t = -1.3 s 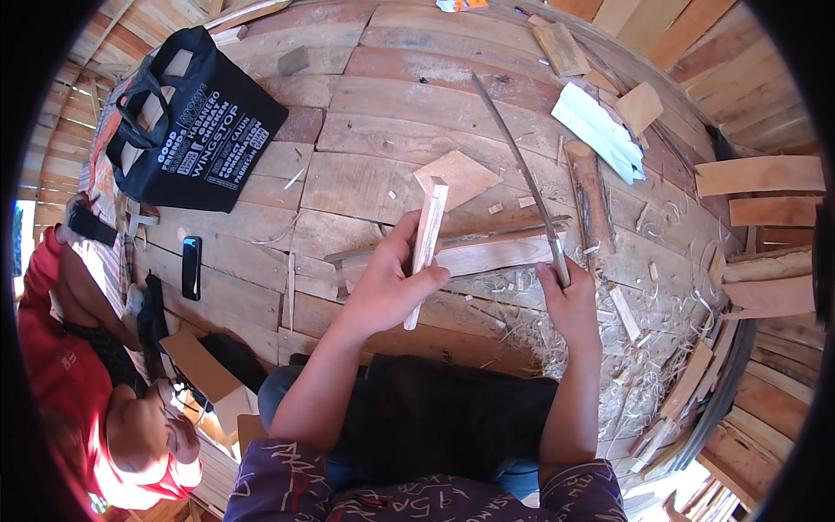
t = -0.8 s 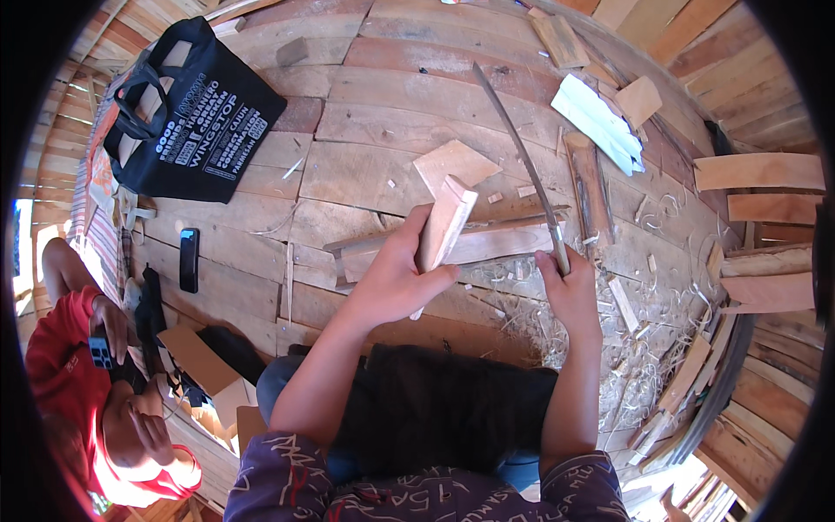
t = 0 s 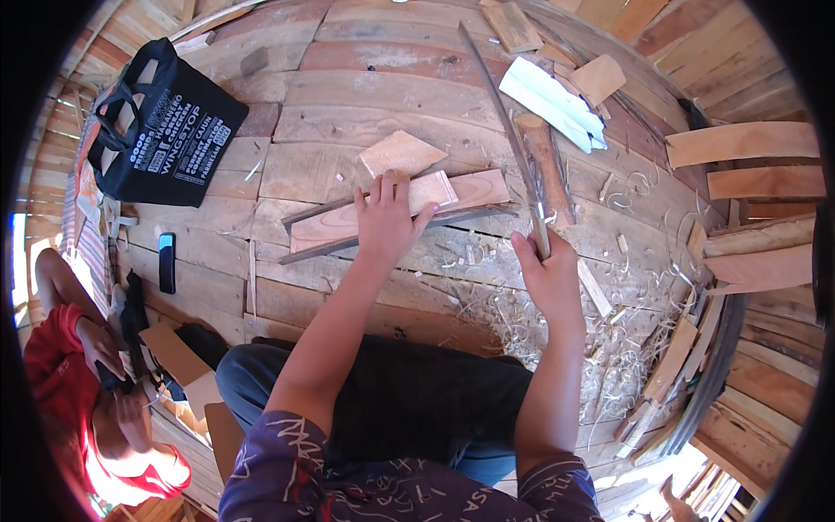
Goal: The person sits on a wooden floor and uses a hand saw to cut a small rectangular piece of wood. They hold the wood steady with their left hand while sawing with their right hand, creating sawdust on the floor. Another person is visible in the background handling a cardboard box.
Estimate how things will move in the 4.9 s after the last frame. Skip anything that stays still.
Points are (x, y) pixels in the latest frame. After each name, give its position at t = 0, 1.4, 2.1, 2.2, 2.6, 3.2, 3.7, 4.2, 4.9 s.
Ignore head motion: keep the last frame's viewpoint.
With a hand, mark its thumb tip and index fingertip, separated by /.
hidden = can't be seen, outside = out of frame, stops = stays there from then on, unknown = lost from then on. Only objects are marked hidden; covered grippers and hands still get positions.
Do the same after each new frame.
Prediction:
long-handled hand saw: (538, 213) (504, 217) (490, 211) (486, 205) (489, 213) (473, 196) (490, 217) (496, 226) (482, 208)
left hand: (433, 206)/(404, 175) (432, 191)/(397, 176) stops
right hand: (517, 235)/(529, 256) (514, 254)/(518, 255) (502, 243)/(508, 240) (498, 237)/(505, 235) (502, 248)/(510, 247) (484, 231)/(492, 230) (497, 248)/(505, 247) (502, 257)/(509, 254) (493, 246)/(502, 244)

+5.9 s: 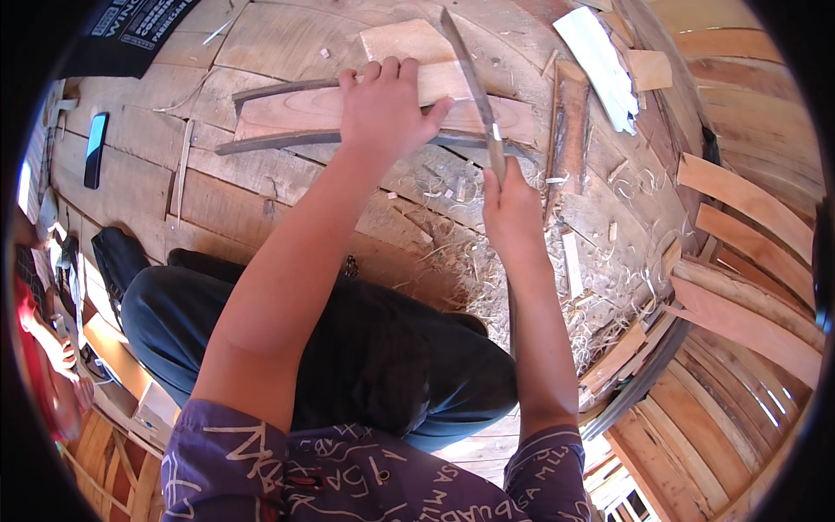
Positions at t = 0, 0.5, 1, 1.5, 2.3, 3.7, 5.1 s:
long-handled hand saw: (491, 127) (502, 151) (514, 182) (514, 190) (505, 157) (502, 152) (513, 197)
right hand: (489, 174)/(498, 175) (499, 197)/(508, 192) (509, 222)/(518, 220) (509, 227)/(517, 222) (502, 199)/(509, 197) (499, 192)/(507, 190) (509, 237)/(517, 234)

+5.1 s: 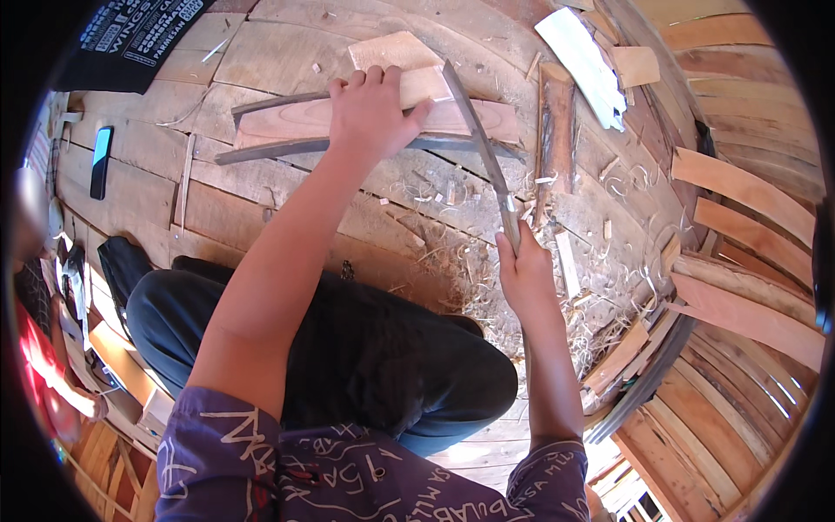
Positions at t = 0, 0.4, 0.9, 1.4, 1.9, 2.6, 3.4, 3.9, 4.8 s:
long-handled hand saw: (504, 194) (490, 152) (491, 157) (518, 218) (529, 212) (499, 175) (504, 181) (477, 119) (482, 122)
right hand: (501, 234)/(509, 231) (488, 194)/(498, 194) (488, 196)/(496, 196) (510, 253)/(517, 249) (517, 246)/(523, 243) (494, 213)/(501, 210) (499, 217)/(507, 218) (476, 159)/(485, 160) (479, 167)/(488, 167)

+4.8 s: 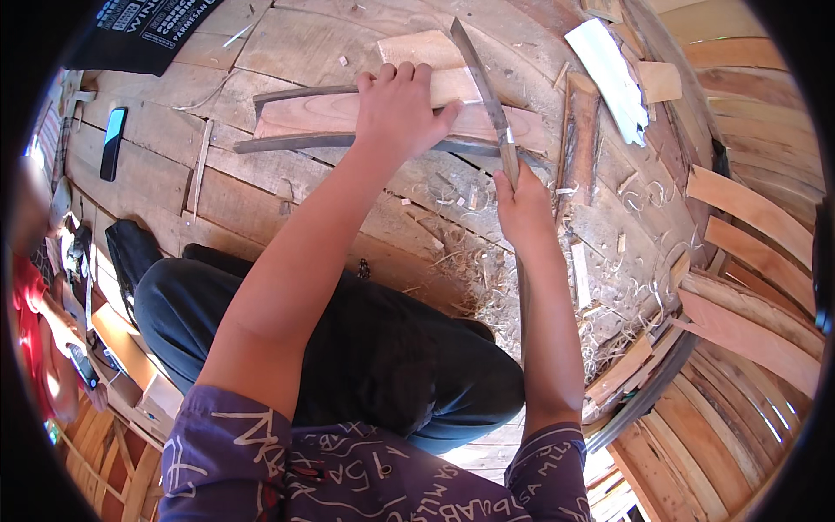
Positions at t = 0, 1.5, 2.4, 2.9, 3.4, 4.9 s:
long-handled hand saw: (502, 129) (501, 140) (500, 129) (518, 179) (516, 175) (507, 132)
right hand: (497, 175)/(506, 175) (500, 184)/(509, 180) (499, 176)/(508, 176) (515, 219)/(522, 217) (512, 218)/(521, 216) (504, 177)/(513, 177)

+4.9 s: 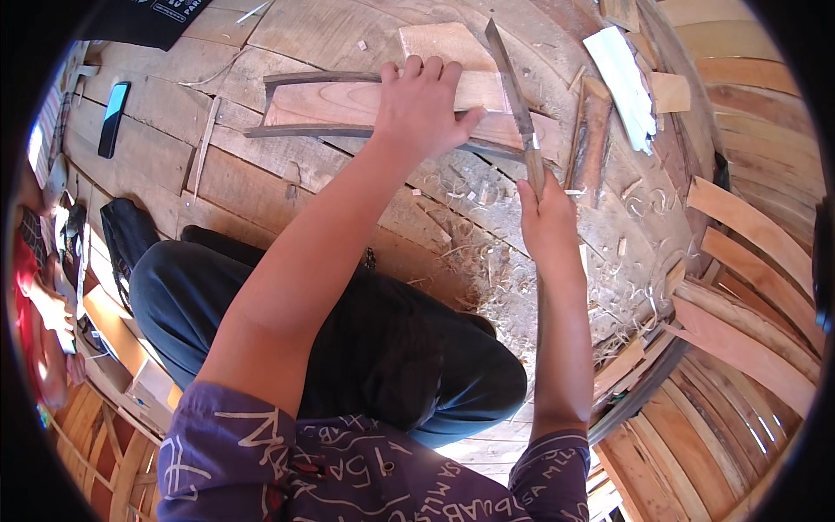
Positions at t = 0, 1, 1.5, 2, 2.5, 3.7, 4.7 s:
long-handled hand saw: (528, 134) (543, 201) (534, 166) (533, 143) (533, 146) (534, 170) (512, 167)
small rectangular wood block: (451, 91) (445, 79) (449, 82) (455, 84) (456, 83) (447, 83) (426, 111)
left hand: (475, 110)/(451, 70) (469, 97)/(441, 65) (472, 97)/(442, 64) (474, 100)/(446, 66) (477, 100)/(449, 67) (468, 97)/(443, 63) (419, 149)/(414, 116)
right hand: (522, 179)/(530, 179) (531, 237)/(539, 236) (526, 212)/(534, 210) (522, 192)/(531, 192) (522, 192)/(530, 192) (529, 214)/(537, 216) (522, 212)/(535, 217)

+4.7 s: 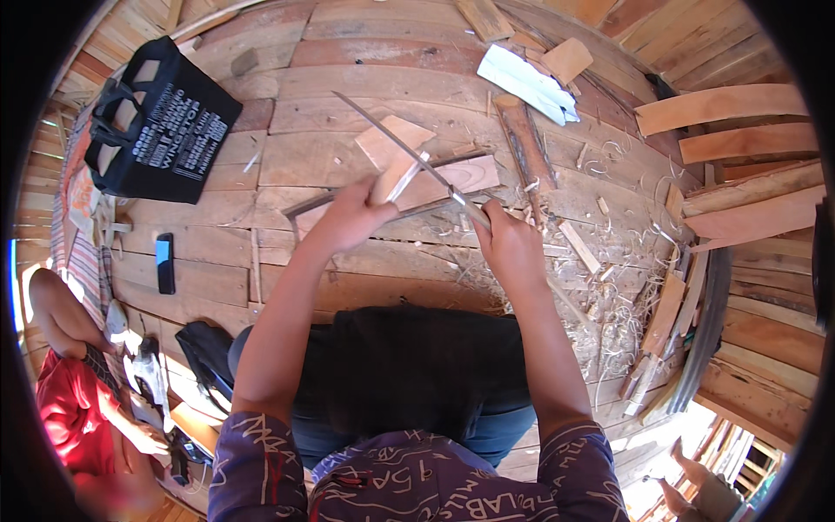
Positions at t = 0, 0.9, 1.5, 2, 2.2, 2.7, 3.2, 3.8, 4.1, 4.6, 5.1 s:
long-handled hand saw: (455, 193) (456, 192) (443, 193) (444, 194) (446, 195) (451, 196) (453, 197) (453, 193) (442, 183) (436, 177) (431, 173)
left hand: (393, 211)/(383, 193) (393, 221)/(374, 179) (391, 205)/(370, 175) (402, 210)/(375, 174) (402, 209)/(377, 172) (402, 203)/(375, 173) (407, 199)/(378, 174) (410, 198)/(378, 169) (410, 196)/(380, 167) (418, 185)/(388, 165) (415, 189)/(387, 168)
right hand: (477, 217)/(489, 216) (462, 209)/(470, 222) (452, 218)/(462, 218) (453, 219)/(463, 219) (453, 219)/(464, 217) (457, 220)/(469, 218) (460, 220)/(471, 217) (464, 220)/(475, 217) (455, 211)/(465, 208) (452, 209)/(462, 204) (449, 206)/(457, 199)

